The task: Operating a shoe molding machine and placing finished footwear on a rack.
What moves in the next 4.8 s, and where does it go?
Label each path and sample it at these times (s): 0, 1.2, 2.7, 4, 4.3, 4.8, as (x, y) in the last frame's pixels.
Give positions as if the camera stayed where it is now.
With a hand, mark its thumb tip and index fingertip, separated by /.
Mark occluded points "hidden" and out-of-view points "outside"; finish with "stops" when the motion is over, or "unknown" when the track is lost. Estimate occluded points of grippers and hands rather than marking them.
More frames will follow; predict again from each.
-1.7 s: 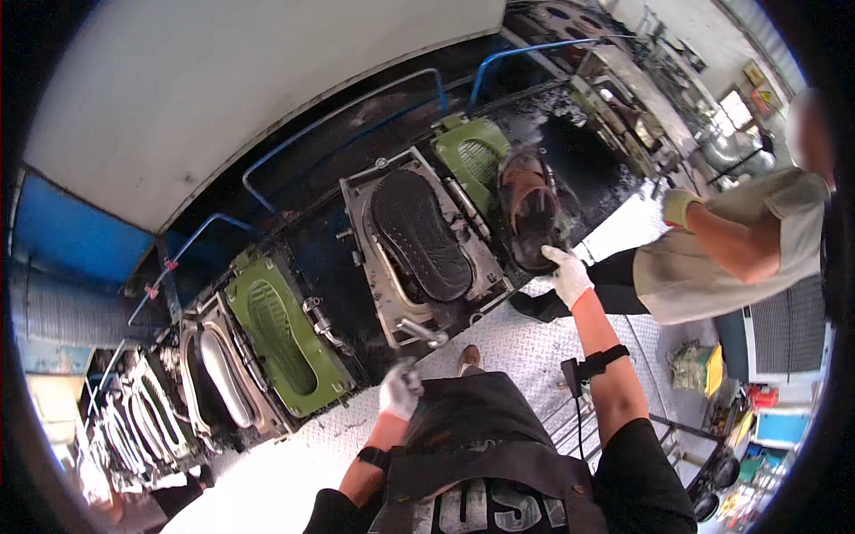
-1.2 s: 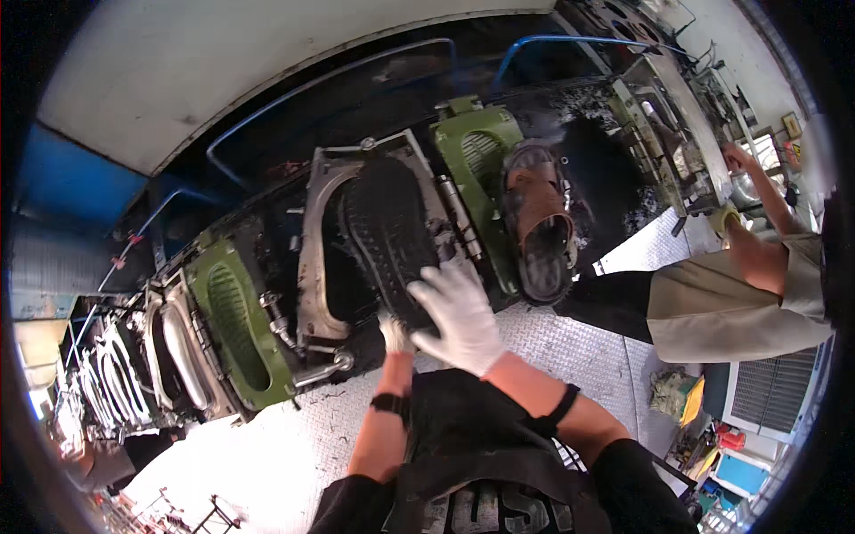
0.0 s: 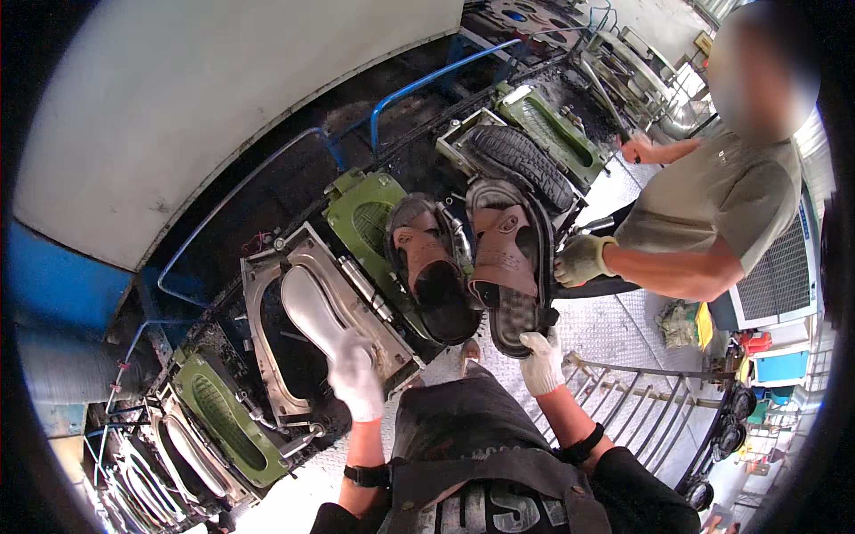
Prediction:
brown sandal with black sole: (430, 267) outside hidden hidden hidden hidden
brown sandal with black sole: (510, 264) (631, 520) hidden hidden hidden hidden
brown sandal with black sole: (521, 163) (521, 163) (521, 163) (454, 150) (516, 67) (587, 94)
silver metal shoe last: (315, 315) hidden (271, 302) (271, 302) (271, 302) hidden
silver metal shoe last: hidden hidden hidden hidden (463, 236) (435, 220)
left hand: (365, 347)/(345, 333) outside (498, 291)/(488, 282) (449, 271)/(455, 265) (454, 320)/(464, 310) (450, 279)/(451, 274)
right hand: (523, 336)/(535, 313) (549, 486)/(557, 475) (533, 239)/(534, 216) (489, 194)/(472, 150) (519, 102)/(499, 88) (619, 136)/(598, 128)

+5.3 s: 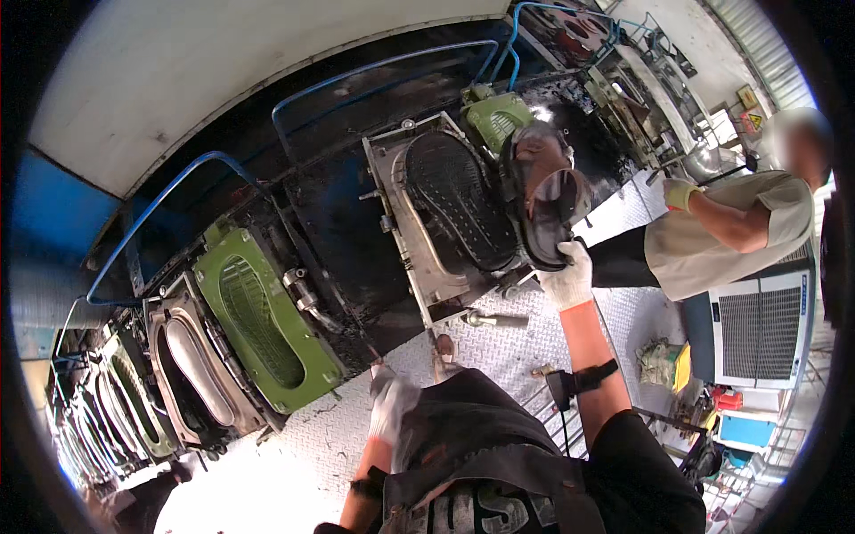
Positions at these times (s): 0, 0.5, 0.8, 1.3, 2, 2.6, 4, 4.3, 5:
brown sandal with black sole: (545, 194) (541, 196) (541, 196) (541, 196) (541, 196) (541, 196) (541, 196) (541, 196) (542, 176)
brown sandal with black sole: (458, 198) (458, 198) (458, 198) (457, 193) (445, 194) (422, 214) (458, 157) (518, 117) (627, 198)
silver metal shoe last: hidden hidden hidden hidden hidden hidden (468, 327) (425, 274) (387, 217)
left hand: (399, 388)/(407, 385) (370, 374)/(372, 354) (360, 380)/(364, 362) (401, 264)/(394, 261) (383, 270)/(388, 269) (365, 287)/(367, 283) (423, 260)/(439, 253) (421, 309)/(430, 302) (544, 205)/(532, 216)
right hand: (559, 247)/(549, 227) (576, 269)/(561, 265) (546, 316)/(535, 309) (478, 277)/(469, 235) (475, 291)/(459, 246) (476, 267)/(458, 244) (467, 257)/(447, 205) (608, 132)/(582, 118) (576, 276)/(563, 268)

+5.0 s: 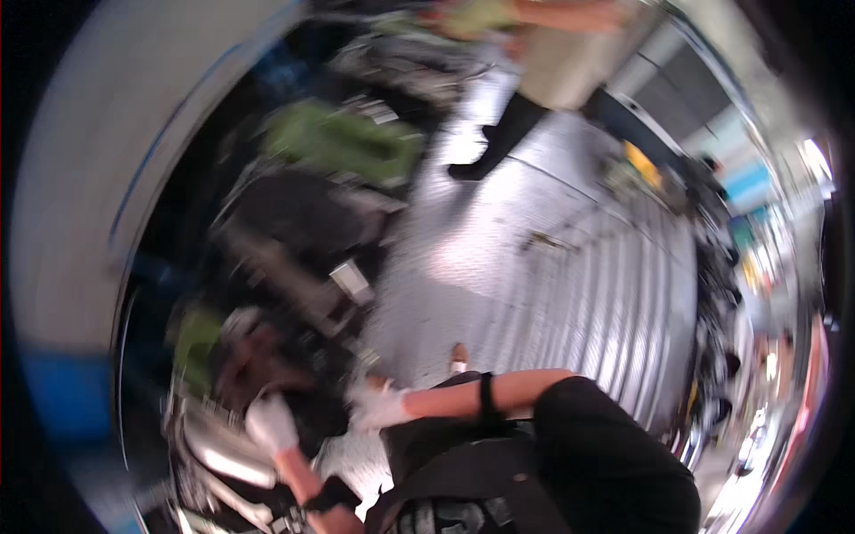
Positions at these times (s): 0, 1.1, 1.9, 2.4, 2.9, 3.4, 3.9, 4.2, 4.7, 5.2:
brown sandal with black sole: (247, 367) (655, 341) stops
brown sandal with black sole: (297, 390) (644, 114) stops
brown sandal with black sole: (297, 216) (297, 216) (259, 230) (262, 252) (251, 254) (289, 69) (438, 40) stops
silver metal shoe last: hidden hidden hidden hidden hidden (275, 260) (266, 240) stops
left hand: (273, 391)/(277, 404) (621, 316)/(620, 312) (346, 316)/(337, 309) (309, 295)/(316, 283) (313, 336)/(316, 324) (298, 344)/(297, 333) (407, 302)/(421, 294) (430, 151)/(434, 154) (385, 127)/(379, 135) (389, 142)/(385, 155)
right hand: (357, 431)/(354, 407) (533, 314)/(526, 303) (320, 274)/(290, 239) (315, 290)/(273, 258) (294, 281)/(254, 248) (346, 74)/(341, 66) (467, 56)/(454, 59) (476, 78)/(465, 90) (445, 82)/(429, 69) (428, 94)/(405, 73)

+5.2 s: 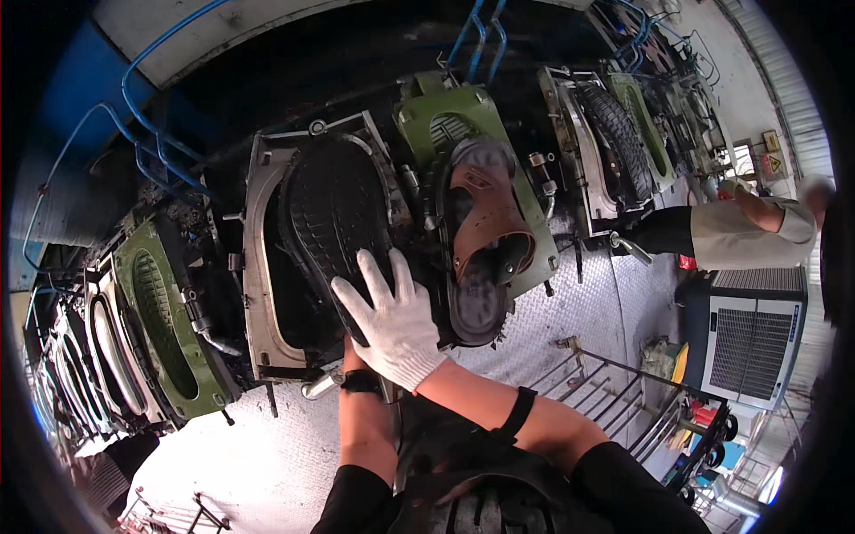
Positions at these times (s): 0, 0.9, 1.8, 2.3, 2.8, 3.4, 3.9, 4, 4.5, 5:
brown sandal with black sole: (481, 238) (481, 238) (656, 342) outside (608, 518) hidden hidden hidden hidden hidden
brown sandal with black sole: (341, 230) (542, 241) (683, 411) outside (625, 511) hidden hidden hidden hidden hidden
brown sandal with black sole: (616, 144) (616, 144) (616, 144) (616, 144) (616, 144) (616, 144) (572, 113) (569, 114) (567, 113) (556, 117)
silver metal shoe last: hidden (319, 261) hidden hidden (226, 257) (226, 257) (226, 257) (226, 257) hidden hidden
left hand: (340, 281)/(338, 281) (322, 298)/(331, 288) (609, 358)/(617, 343) outside (614, 442)/(610, 437) (446, 320)/(437, 323) (470, 198)/(474, 194) (470, 196)/(475, 192) (462, 184)/(467, 174) (477, 207)/(476, 202)
right hand: (361, 332)/(341, 281) (544, 318)/(541, 281) (572, 404)/(571, 386) (498, 472)/(500, 465) (540, 427)/(541, 416) (606, 243)/(608, 221) (562, 195)/(573, 148) (565, 196)/(575, 151) (565, 201)/(573, 150) (564, 180)/(558, 149)

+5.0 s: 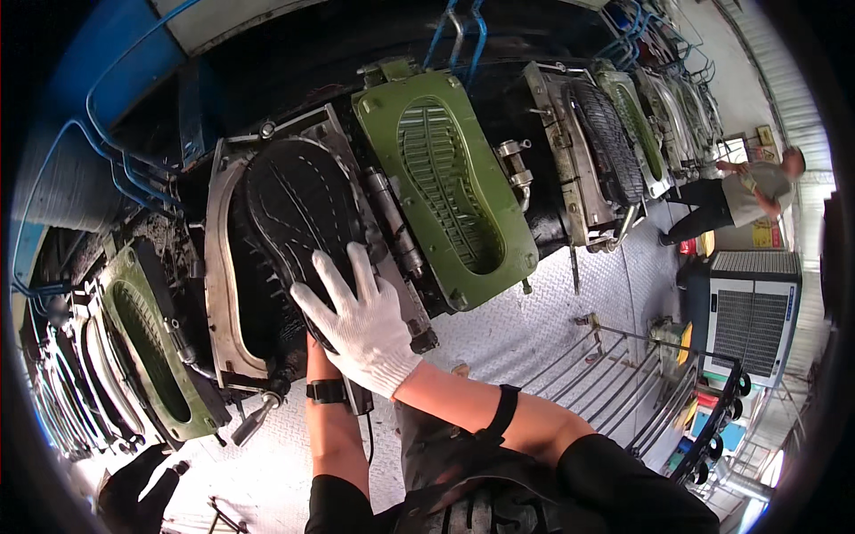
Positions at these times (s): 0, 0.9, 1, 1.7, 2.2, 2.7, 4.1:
brown sandal with black sole: (307, 230) (503, 97) (575, 110) (643, 161) (645, 164) (645, 164) (632, 141)
brown sandal with black sole: (605, 144) (605, 144) (605, 144) (605, 144) (605, 144) (597, 132) (714, 181)
silver metal shoe last: hidden (300, 272) (295, 258) (290, 257) (290, 257) (290, 257) hidden
left hand: (305, 308)/(313, 294) (282, 330)/(289, 317) (276, 314)/(285, 302) (530, 286)/(544, 282) (540, 298)/(525, 281) (536, 224)/(523, 219) (635, 163)/(627, 165)
right hand: (326, 326)/(302, 289) (619, 142)/(579, 122) (661, 165)/(622, 143) (658, 223)/(638, 217) (640, 222)/(641, 196) (598, 212)/(605, 165) (657, 231)/(640, 215)

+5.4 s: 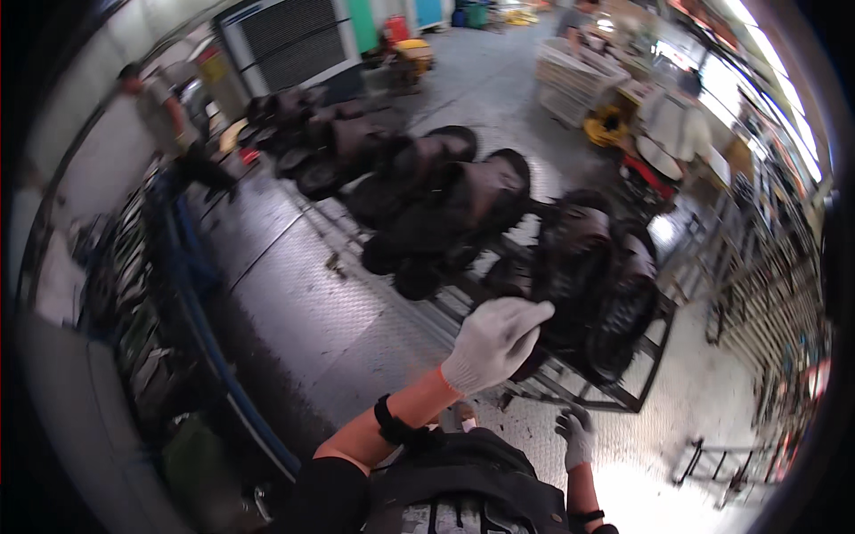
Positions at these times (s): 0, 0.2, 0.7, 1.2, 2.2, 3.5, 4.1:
brown sandal with black sole: (427, 274) (427, 274) (427, 274) (427, 274) (402, 280) (685, 365) (776, 229)
brown sandal with black sole: (386, 251) (386, 251) (386, 251) hidden hidden (682, 339) (771, 224)
brown sandal with black sole: (514, 341) (514, 341) (514, 341) (514, 341) (480, 351) (750, 403) (806, 245)
brown sandal with black sole: (508, 283) (508, 283) (508, 283) (508, 283) (466, 289) (728, 390) (788, 242)
left hand: (536, 326)/(549, 307) (425, 353)/(430, 338) (383, 351)/(389, 347) (346, 215)/(367, 211) (385, 265)/(380, 254) (686, 353)/(673, 353) (776, 221)/(770, 223)
right hand: (572, 418)/(573, 405) (587, 401)/(588, 398) (585, 385)/(593, 394) (572, 404)/(576, 397) (473, 327)/(482, 322) (736, 406)/(737, 405) (802, 242)/(804, 239)

